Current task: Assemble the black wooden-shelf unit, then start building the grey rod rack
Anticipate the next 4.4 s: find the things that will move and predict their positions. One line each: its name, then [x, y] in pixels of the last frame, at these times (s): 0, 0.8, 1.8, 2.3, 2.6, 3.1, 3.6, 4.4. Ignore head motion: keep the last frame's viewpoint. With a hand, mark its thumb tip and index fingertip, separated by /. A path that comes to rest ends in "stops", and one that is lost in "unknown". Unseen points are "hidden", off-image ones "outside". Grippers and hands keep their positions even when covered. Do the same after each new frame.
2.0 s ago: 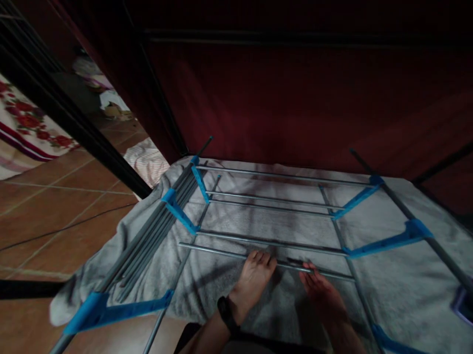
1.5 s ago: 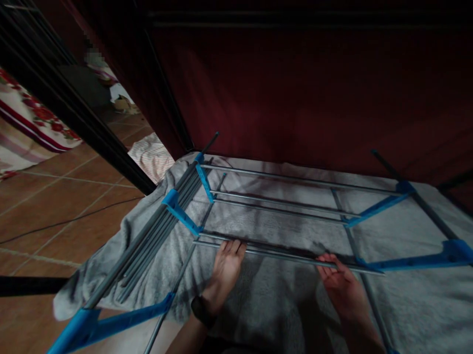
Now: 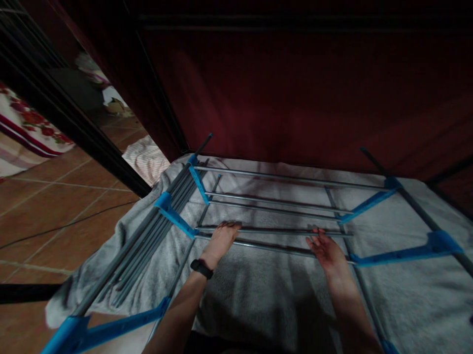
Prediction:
grey metal rod: [269, 232] [274, 234] [262, 224] [263, 224] [262, 225] [259, 228] [266, 231] [271, 231]
left hand: [238, 234]/[242, 229] [233, 230]/[239, 227] [220, 216]/[218, 216] [220, 214]/[217, 217] [217, 212]/[213, 217] [209, 215]/[197, 218] unknown

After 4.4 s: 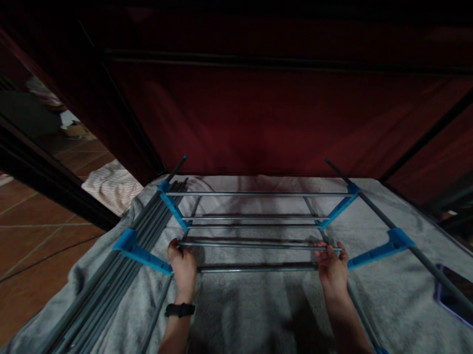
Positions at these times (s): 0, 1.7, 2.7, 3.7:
left hand: [187, 249]/[181, 238] [190, 239]/[179, 244] [179, 240]/[182, 242] [179, 244]/[182, 239]

